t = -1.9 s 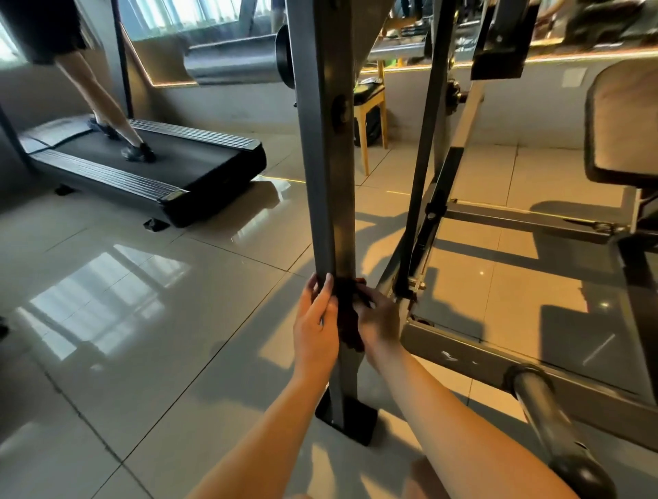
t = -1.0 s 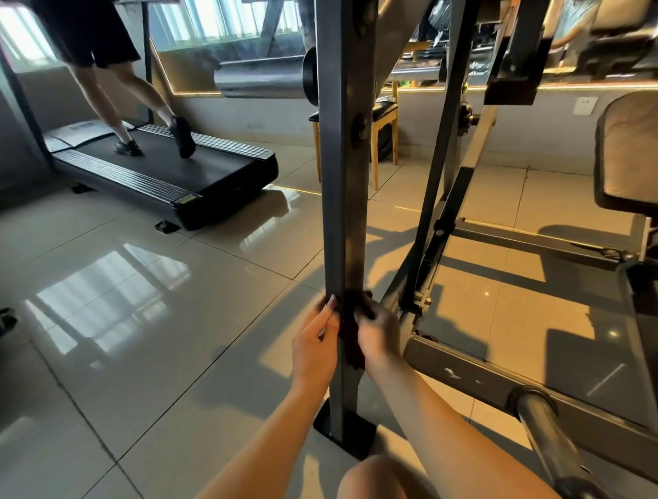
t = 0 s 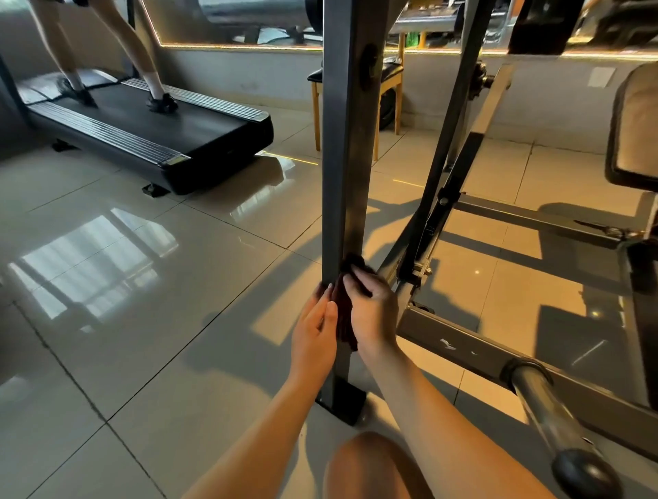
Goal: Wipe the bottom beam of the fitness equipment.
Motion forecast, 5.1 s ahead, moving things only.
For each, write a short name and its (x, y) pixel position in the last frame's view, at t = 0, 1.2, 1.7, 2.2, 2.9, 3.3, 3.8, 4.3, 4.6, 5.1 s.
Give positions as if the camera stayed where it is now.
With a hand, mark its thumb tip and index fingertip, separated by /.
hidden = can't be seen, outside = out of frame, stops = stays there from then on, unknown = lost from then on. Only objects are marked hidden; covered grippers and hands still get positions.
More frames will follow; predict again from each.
reddish-brown cleaning cloth: (345, 307) (342, 328) (344, 346) (356, 333) (436, 332) (431, 328) (435, 330) (425, 327) (462, 347) (467, 349)
left hand: (330, 304)/(330, 285) (326, 296)/(327, 277) (327, 326)/(330, 308) (346, 342)/(346, 317) (452, 363)/(460, 352) (423, 356)/(435, 336) (427, 362)/(438, 345) (417, 364)/(427, 342) (458, 383)/(476, 359) (464, 389)/(484, 365)
right hand: (348, 279)/(348, 267) (340, 296)/(345, 288) (343, 316)/(345, 308) (363, 327)/(358, 313) (480, 365)/(488, 343) (476, 369)/(483, 346) (476, 372)/(484, 347) (478, 369)/(489, 347) (483, 368)/(490, 349) (489, 372)/(497, 355)

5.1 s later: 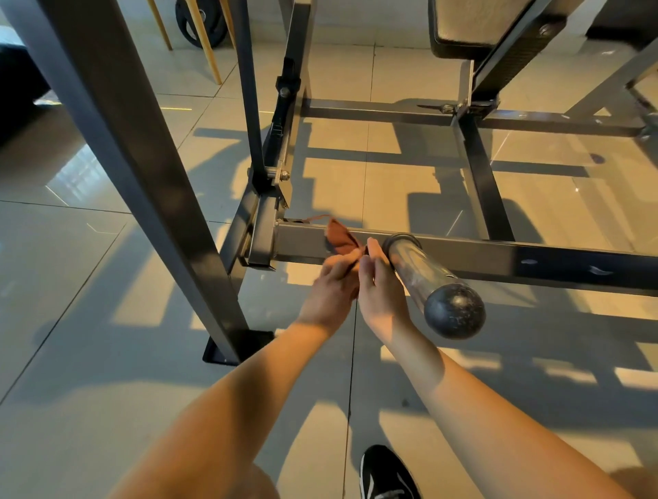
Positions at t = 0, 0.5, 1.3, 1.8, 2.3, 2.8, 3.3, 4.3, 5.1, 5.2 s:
reddish-brown cleaning cloth: (344, 245) (297, 247) (323, 251) (343, 257) (404, 351) (542, 305) (530, 278) (546, 295) (573, 281) (593, 289)
left hand: (351, 285)/(362, 254) (316, 279)/(320, 245) (325, 287)/(333, 250) (352, 288)/(359, 257) (401, 316)/(409, 319) (504, 281)/(506, 258) (497, 279)/(494, 258) (511, 278)/(490, 258) (570, 287)/(554, 263) (575, 287)/(554, 265)
right hand: (366, 258)/(371, 240) (359, 261)/(367, 240) (355, 264)/(358, 244) (363, 269)/(365, 251) (418, 322)/(412, 306) (578, 292)/(577, 274) (544, 269)/(539, 255) (571, 270)/(562, 256) (587, 273)/(580, 261) (620, 276)/(616, 263)

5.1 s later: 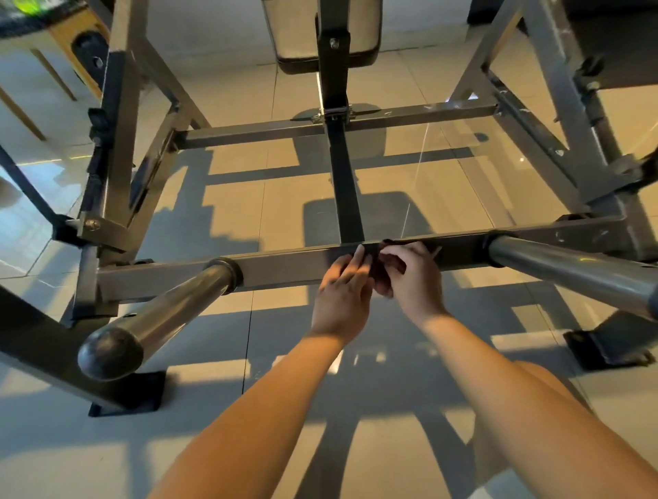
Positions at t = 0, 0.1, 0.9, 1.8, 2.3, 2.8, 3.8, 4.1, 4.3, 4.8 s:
reddish-brown cleaning cloth: (381, 273) (403, 277) (391, 290) (380, 285) (400, 289) (404, 279) (421, 275) (364, 282) (382, 281) (428, 282)
left hand: (369, 281)/(366, 259) (370, 280)/(366, 260) (366, 281)/(361, 263) (364, 284)/(361, 265) (366, 284)/(362, 266) (364, 279)/(359, 260) (367, 282)/(363, 263) (343, 290)/(335, 268) (349, 285)/(342, 262) (424, 266)/(428, 245)
right hand: (390, 263)/(384, 253) (421, 260)/(417, 248) (391, 262)/(389, 255) (380, 272)/(383, 270) (409, 269)/(413, 262) (424, 249)/(427, 244) (439, 249)/(441, 241) (368, 256)/(363, 243) (393, 253)/(393, 238) (449, 255)/(443, 239)

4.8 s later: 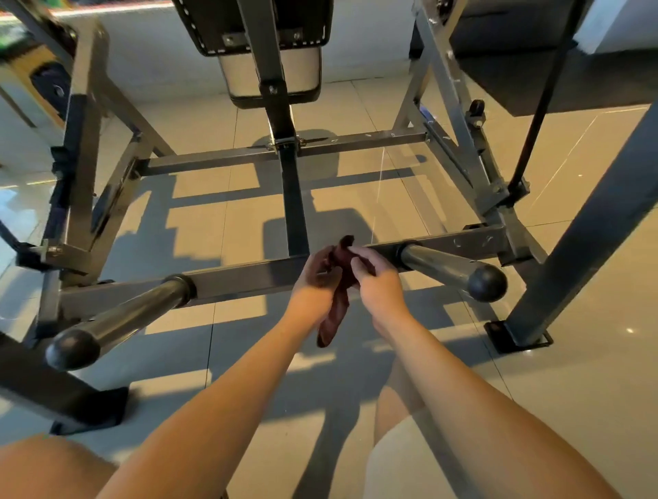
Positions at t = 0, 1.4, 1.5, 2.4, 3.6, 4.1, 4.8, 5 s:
reddish-brown cleaning cloth: (340, 283) (469, 234) (466, 235) (458, 247) (470, 249) (463, 258) (481, 244) (493, 238)
left hand: (337, 271)/(341, 254) (451, 232)/(460, 237) (446, 231)/(459, 233) (447, 232)/(464, 230) (466, 230)/(470, 238) (467, 229)/(471, 238) (470, 231)/(478, 235) (507, 224)/(511, 226)
right hand: (355, 261)/(347, 249) (452, 243)/(446, 244) (451, 246)/(448, 245) (460, 244)/(451, 243) (476, 241)/(466, 245) (474, 253)/(469, 247) (486, 234)/(485, 229) (514, 224)/(508, 218)

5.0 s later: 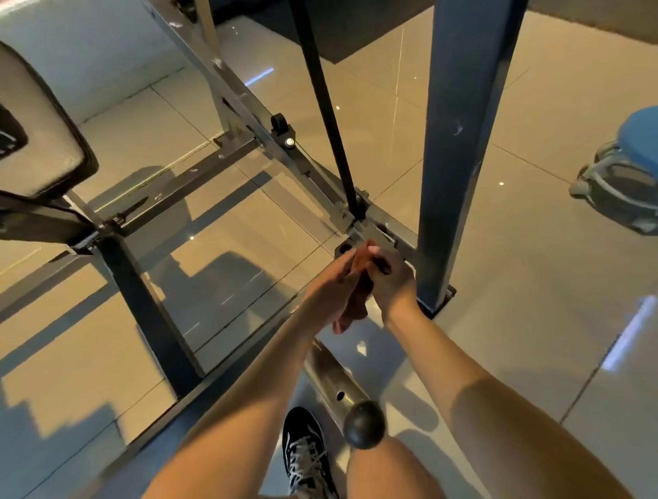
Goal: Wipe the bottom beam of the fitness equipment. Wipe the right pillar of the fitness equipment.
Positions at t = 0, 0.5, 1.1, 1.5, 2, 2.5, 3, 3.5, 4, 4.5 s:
reddish-brown cleaning cloth: (359, 285) (498, 220) hidden hidden hidden hidden hidden hidden hidden hidden
left hand: (364, 267)/(370, 260) (490, 205)/(470, 200) unknown
right hand: (370, 260)/(362, 255) (528, 209)/(509, 177) unknown

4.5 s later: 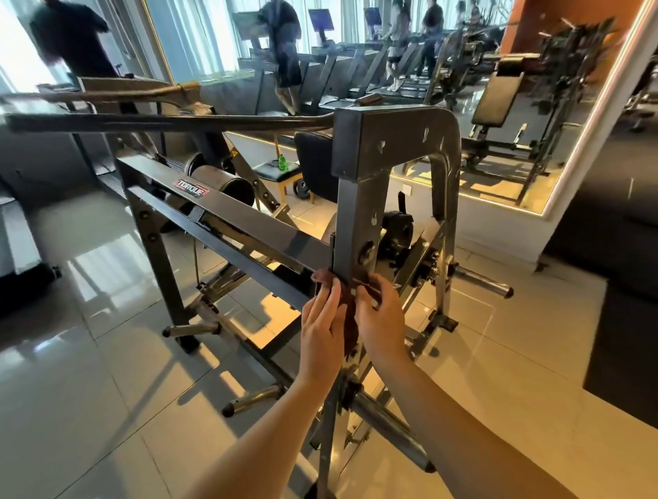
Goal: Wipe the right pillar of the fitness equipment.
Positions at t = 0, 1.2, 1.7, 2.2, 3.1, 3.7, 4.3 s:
reddish-brown cleaning cloth: (341, 307) (338, 339) (330, 361) (355, 331) (375, 256) (376, 242) (373, 266)
left hand: (340, 310)/(337, 284) (334, 340)/(336, 315) (324, 347)/(329, 326) (340, 296)/(348, 274) (349, 261)/(344, 229) (353, 259)/(349, 230) (348, 262)/(346, 235)
right hand: (363, 285)/(366, 275) (355, 313)/(356, 299) (343, 336)/(343, 322) (363, 295)/(369, 277) (384, 226)/(385, 210) (375, 233)/(376, 218) (376, 234)/(375, 223)

